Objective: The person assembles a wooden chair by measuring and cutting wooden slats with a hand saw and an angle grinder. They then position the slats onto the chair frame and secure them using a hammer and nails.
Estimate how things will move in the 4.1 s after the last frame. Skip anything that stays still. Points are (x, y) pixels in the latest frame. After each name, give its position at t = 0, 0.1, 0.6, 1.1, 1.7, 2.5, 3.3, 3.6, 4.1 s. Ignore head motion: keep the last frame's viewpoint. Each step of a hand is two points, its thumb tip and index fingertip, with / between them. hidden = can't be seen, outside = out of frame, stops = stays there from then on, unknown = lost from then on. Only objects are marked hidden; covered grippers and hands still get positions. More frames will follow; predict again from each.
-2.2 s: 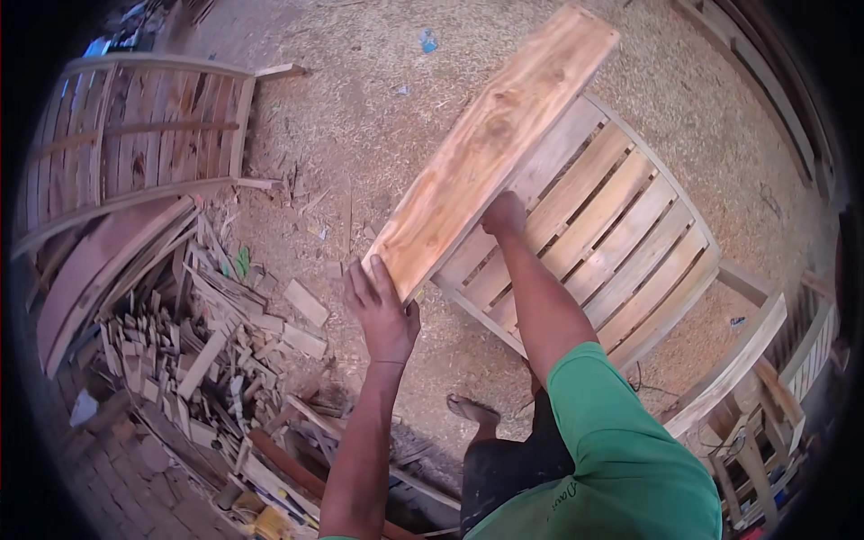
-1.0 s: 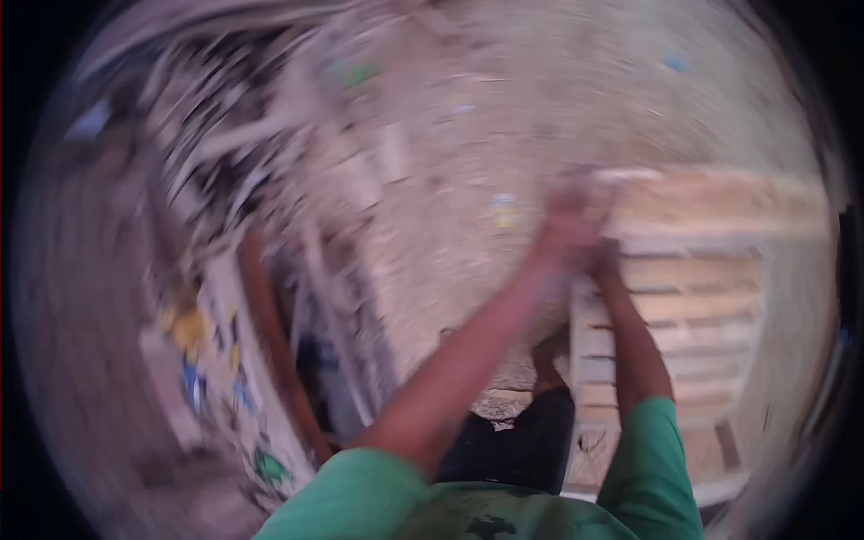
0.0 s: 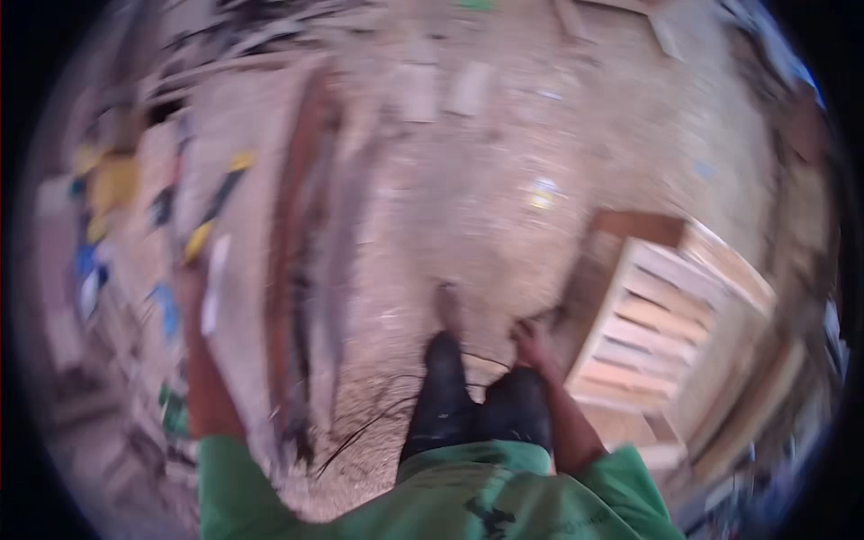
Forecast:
yellow and black claw hammer: (217, 208) (213, 207) (416, 258) (653, 327) (671, 314) (693, 296) (651, 366) stops
long thin wooden strip: hidden hidden hidden hidden hidden (686, 314) (702, 301) (704, 288) (705, 280)
left hand: (197, 257)/(188, 256) (190, 254)/(183, 238) (242, 248)/(241, 225) (637, 325)/(643, 307) (628, 263)/(641, 238) (627, 307)/(634, 292) (654, 288)/(664, 281) (659, 276)/(669, 268) (664, 268)/(669, 261)
right hand: (512, 329)/(517, 323) (494, 317)/(500, 304) (467, 333)/(482, 279) (645, 332)/(650, 321) (678, 249)/(679, 242) (689, 291)/(692, 285) (638, 359)/(643, 369) stops

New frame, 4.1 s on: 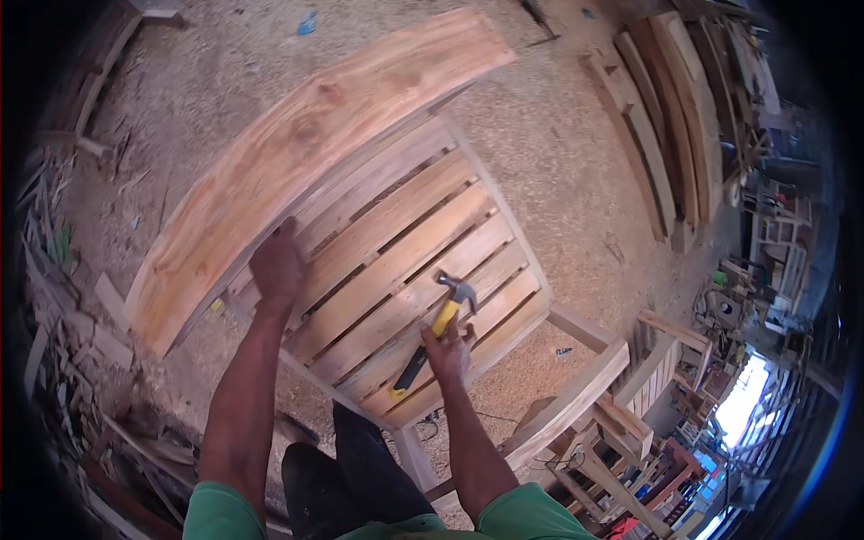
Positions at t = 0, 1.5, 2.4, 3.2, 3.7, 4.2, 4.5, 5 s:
yellow and black claw hammer: (433, 333) (438, 332) (436, 334) (443, 328) (347, 473) stops
long thin wooden strip: (348, 173) hidden hidden (230, 476) outside outside outside outside
left hand: (292, 245)/(292, 225) (281, 238)/(282, 221) (287, 240)/(289, 217) (235, 503)/(219, 490) outside (200, 539)/(206, 534) outside outside
right hand: (425, 329)/(458, 314) (425, 330)/(456, 313) (430, 329)/(460, 313) (456, 307)/(467, 290) (307, 401)/(313, 374) (275, 504)/(277, 478) (215, 452)/(221, 433) (223, 516)/(219, 498)

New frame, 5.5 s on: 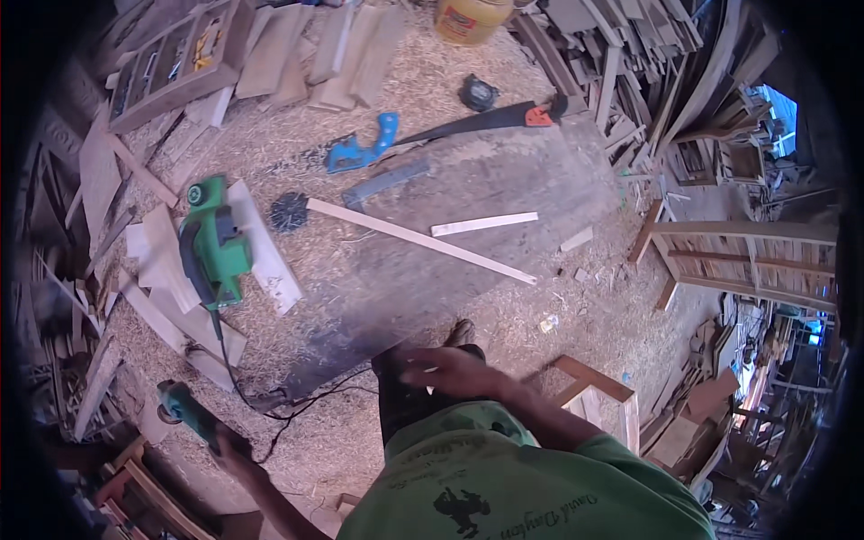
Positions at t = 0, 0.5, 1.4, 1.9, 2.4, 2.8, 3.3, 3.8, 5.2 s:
teal angle grinder: (200, 418) (534, 340) (539, 347) (541, 335) (539, 331) (534, 331) (548, 337) (473, 296) (527, 315)
left hand: (215, 426)/(216, 429) (522, 388)/(495, 362) (541, 334)/(528, 342) (473, 215)/(464, 187) (469, 217)/(460, 193) (466, 218)/(460, 194) (467, 217)/(462, 193) (403, 193)/(402, 164) (395, 191)/(396, 164)
right hand: (408, 380)/(403, 355) (522, 347)/(517, 344) (532, 351)/(533, 343) (537, 333)/(531, 328) (533, 335)/(526, 331) (529, 334)/(522, 329) (533, 349)/(543, 342) (457, 322)/(484, 312) (513, 336)/(533, 333)

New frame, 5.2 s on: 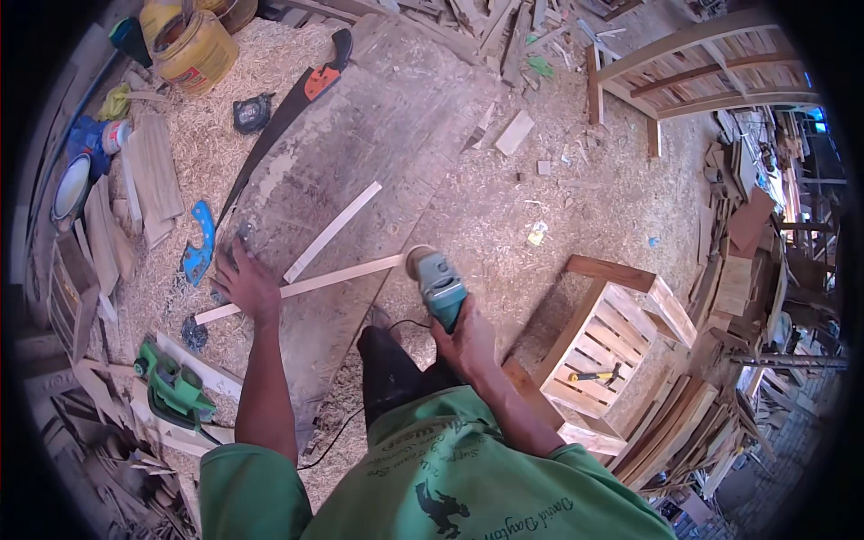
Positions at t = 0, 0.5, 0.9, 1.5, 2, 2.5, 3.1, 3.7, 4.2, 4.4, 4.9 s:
long thin wooden strip: (313, 283) (294, 275) (294, 275) (294, 275) (291, 274) (311, 307) (516, 286) (639, 358) (662, 305) (574, 240) (400, 166)
teal angle grinder: (440, 290) (412, 311) (298, 436) (296, 507) (301, 503) (290, 509) hidden hidden hidden (291, 508) (291, 508)
left hand: (250, 257)/(233, 236) (270, 337)/(252, 341) (347, 447)/(337, 425) (303, 488)/(311, 488) (302, 491)/(313, 487) (288, 499)/(298, 509) (523, 379)/(512, 355) (602, 339)/(616, 327) (603, 324)/(607, 309) (503, 337)/(499, 320) (340, 266)/(333, 250)
right hand: (434, 321)/(461, 303) (417, 333)/(421, 316) (312, 443)/(304, 426) (365, 372)/(361, 357) (346, 285)/(332, 264) (359, 307)/(354, 302) (522, 408)/(535, 386) (638, 359)/(627, 355) (684, 328)/(673, 326) (777, 359)/(778, 331) unknown

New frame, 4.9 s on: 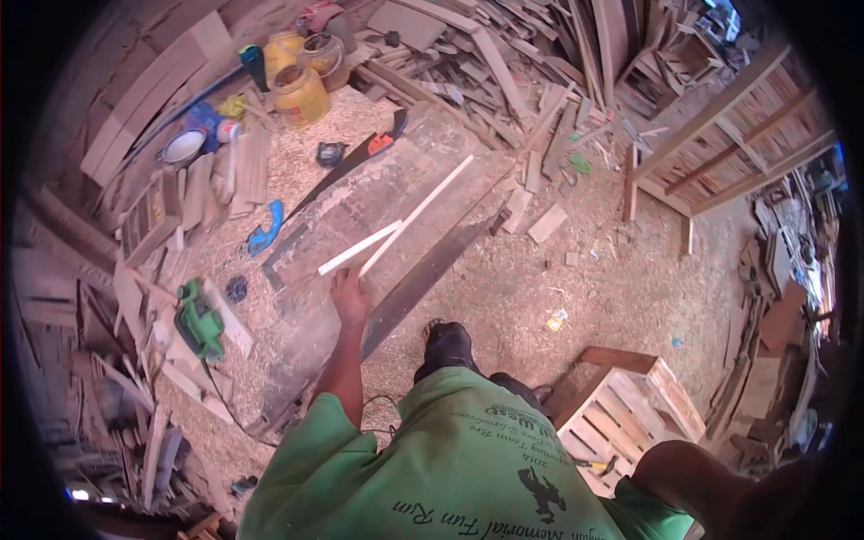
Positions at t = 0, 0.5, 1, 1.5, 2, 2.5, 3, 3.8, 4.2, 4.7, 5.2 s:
long thin wooden strip: (416, 213) (399, 222) (399, 222) (399, 233) stops
yellow pencil: hidden (509, 232) (376, 257) (381, 253) (379, 257) (379, 258) (378, 259) (379, 256) (380, 256) (372, 251) (379, 278)
left hand: (361, 282)/(359, 267) (339, 274)/(334, 258) (331, 277)/(327, 267) (346, 303)/(335, 295) (345, 295)/(339, 291) (344, 294)/(341, 291) (344, 294)/(341, 292) (346, 294)/(337, 290) (345, 287)/(337, 271) stops

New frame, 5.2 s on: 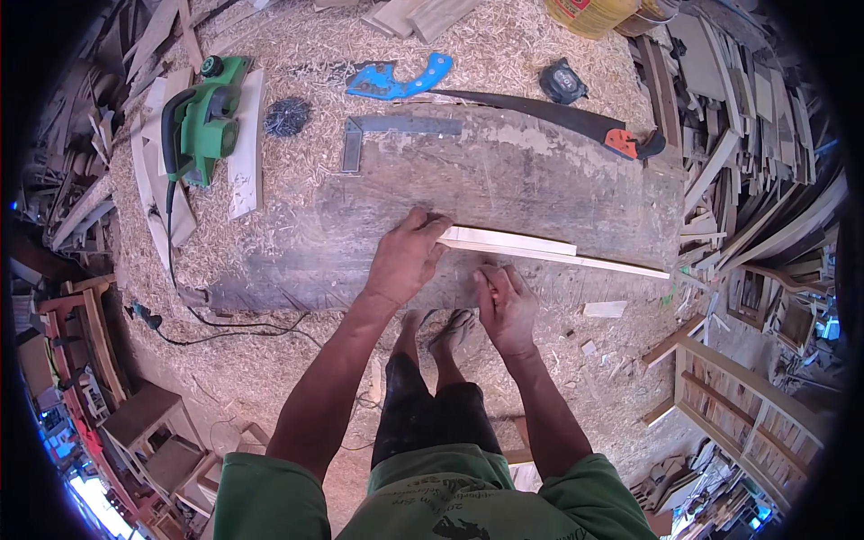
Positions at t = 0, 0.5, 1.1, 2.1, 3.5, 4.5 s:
long thin wooden strip: (551, 256) (547, 256) (549, 256) (550, 256) (418, 245) (417, 244)
short pale wooden strip: (506, 239) (504, 238) (504, 238) (513, 220) stops
yellow pencil: (491, 288) (481, 265) (478, 267) (572, 249) (566, 264) (551, 254)
metal try square: (400, 124) (400, 124) (400, 124) (400, 124) (400, 124) (492, 279)
left hand: (442, 248)/(450, 220) (441, 248)/(450, 220) (440, 249)/(449, 222) (432, 225)/(430, 189) (416, 192)/(402, 170) (487, 251)/(501, 226)
right hand: (481, 278)/(483, 265) (477, 264)/(474, 248) (475, 266)/(471, 250) (557, 270)/(565, 254) (539, 276)/(550, 259) (529, 278)/(542, 250)

